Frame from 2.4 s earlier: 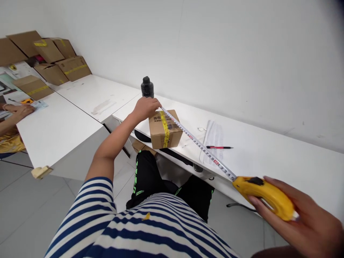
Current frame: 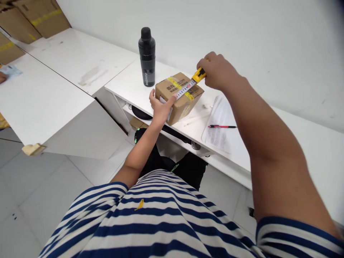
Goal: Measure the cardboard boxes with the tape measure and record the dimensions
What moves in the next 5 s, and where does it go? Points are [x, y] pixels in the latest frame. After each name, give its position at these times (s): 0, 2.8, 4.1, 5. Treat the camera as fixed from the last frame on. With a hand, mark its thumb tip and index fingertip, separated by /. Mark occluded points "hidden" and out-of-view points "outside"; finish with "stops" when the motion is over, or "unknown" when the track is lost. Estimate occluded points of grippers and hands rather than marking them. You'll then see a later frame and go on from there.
yellow tape measure: [199, 75] [211, 96] [223, 104] [226, 109]
small cardboard box with yellow tape: [180, 97] [187, 88] [187, 88] [192, 93]
right hand: [202, 75]/[201, 72] [205, 105]/[214, 92] [214, 110]/[228, 104] [219, 112]/[235, 107]

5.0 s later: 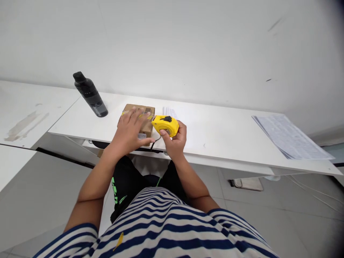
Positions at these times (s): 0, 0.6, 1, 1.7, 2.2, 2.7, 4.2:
yellow tape measure: [166, 125] [132, 109] [116, 116] [137, 119] [155, 113] [167, 115] [153, 160]
small cardboard box with yellow tape: [138, 120] [131, 130] [134, 133] [136, 131] [138, 128] [138, 127] [138, 117]
left hand: [151, 137]/[148, 115] [125, 135]/[113, 122] [128, 139]/[109, 120] [131, 140]/[115, 121] [132, 138]/[123, 120] [131, 138]/[122, 119] [155, 163]/[153, 152]
right hand: [161, 130]/[171, 121] [128, 112]/[135, 93] [116, 119]/[110, 109] [137, 125]/[131, 107] [157, 120]/[151, 108] [171, 121]/[165, 112] [161, 166]/[155, 150]

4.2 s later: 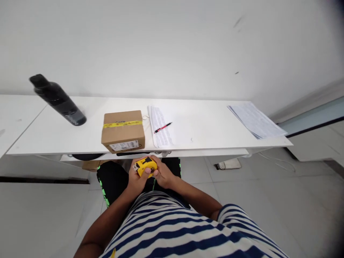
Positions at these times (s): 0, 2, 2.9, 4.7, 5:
yellow tape measure: [146, 167] [163, 127] [167, 137] stops
red and black pen: [163, 128] [187, 127] [179, 120] stops
left hand: [149, 170]/[145, 158] [166, 120]/[170, 126] [172, 135]/[173, 139] stops
right hand: [155, 173]/[146, 156] [179, 115]/[175, 119] [170, 118]/[176, 123] stops

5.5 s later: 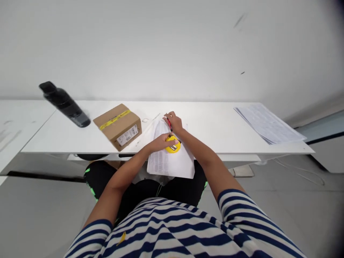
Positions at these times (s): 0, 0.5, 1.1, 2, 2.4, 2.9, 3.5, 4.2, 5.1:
yellow tape measure: [173, 145] [135, 146] [135, 102] [129, 136] [122, 135] [138, 128] [128, 116] [93, 126] [121, 122]
small cardboard box with yellow tape: [118, 126] [118, 126] [118, 126] [118, 126] [118, 126] [118, 126] [109, 137] [115, 140] [113, 137]
red and black pen: [169, 123] [162, 130] stops
left hand: [178, 144]/[176, 142] [141, 163]/[131, 137] [95, 134]/[93, 146] [96, 100]/[95, 108] [113, 114]/[110, 120] [127, 122]/[128, 121] [113, 159]/[99, 140] [95, 137]/[90, 128] [95, 136]/[90, 127]
right hand: [165, 120]/[164, 118] [142, 152]/[132, 132] [129, 108]/[135, 96] [119, 144]/[128, 129] [115, 138]/[118, 127] [139, 133]/[137, 122] [123, 125]/[127, 111] [92, 132]/[81, 122] [124, 127]/[112, 117]

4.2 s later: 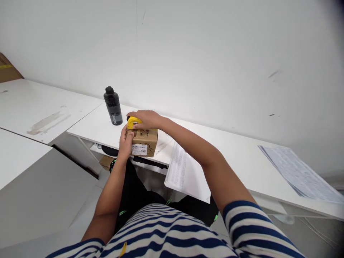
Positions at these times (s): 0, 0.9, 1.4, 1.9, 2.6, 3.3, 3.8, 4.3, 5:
yellow tape measure: [134, 123] [157, 126] [166, 127] [156, 124] [152, 119] [186, 158] [182, 153] [181, 148] [181, 149]
small cardboard box with yellow tape: [143, 139] [142, 136] [142, 135] [143, 136] [144, 135] [148, 122] stops
red and black pen: [190, 142] [190, 142] [190, 142] [190, 142] [190, 142] [190, 142] [185, 143] [202, 140] [202, 139]
left hand: [132, 131]/[128, 123] [130, 131]/[128, 123] [129, 130]/[127, 122] [131, 131]/[129, 123] [134, 129]/[132, 122] [187, 160]/[185, 151] [186, 151]/[181, 150] [185, 146]/[181, 146] [185, 148]/[181, 148]
right hand: [133, 127]/[127, 117] [159, 130]/[152, 120] [167, 132]/[159, 121] [158, 129]/[152, 118] [150, 124]/[150, 109] [193, 162]/[187, 150] [186, 135]/[185, 130] [198, 132]/[193, 136] [195, 135]/[192, 140]

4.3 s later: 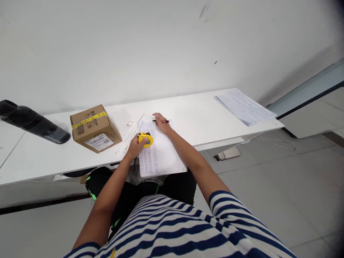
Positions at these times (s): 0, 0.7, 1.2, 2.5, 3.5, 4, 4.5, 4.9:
yellow tape measure: [145, 140] [147, 141] [148, 140] [148, 140] [104, 129] [118, 105] [110, 109] [101, 143]
red and black pen: [162, 121] [163, 120] [163, 120] [165, 121] [151, 130] stops
left hand: [147, 137]/[146, 136] [148, 138]/[147, 138] [153, 143]/[149, 141] [153, 142]/[149, 141] [104, 139]/[95, 139] [64, 131]/[65, 140] [75, 129]/[75, 141] [80, 103]/[81, 112]
right hand: [156, 115]/[154, 120] [155, 118]/[155, 124] [156, 118]/[156, 124] [158, 118]/[158, 124] [95, 140]/[103, 114] [112, 109]/[116, 93] [107, 115]/[111, 101] [90, 152]/[85, 132]

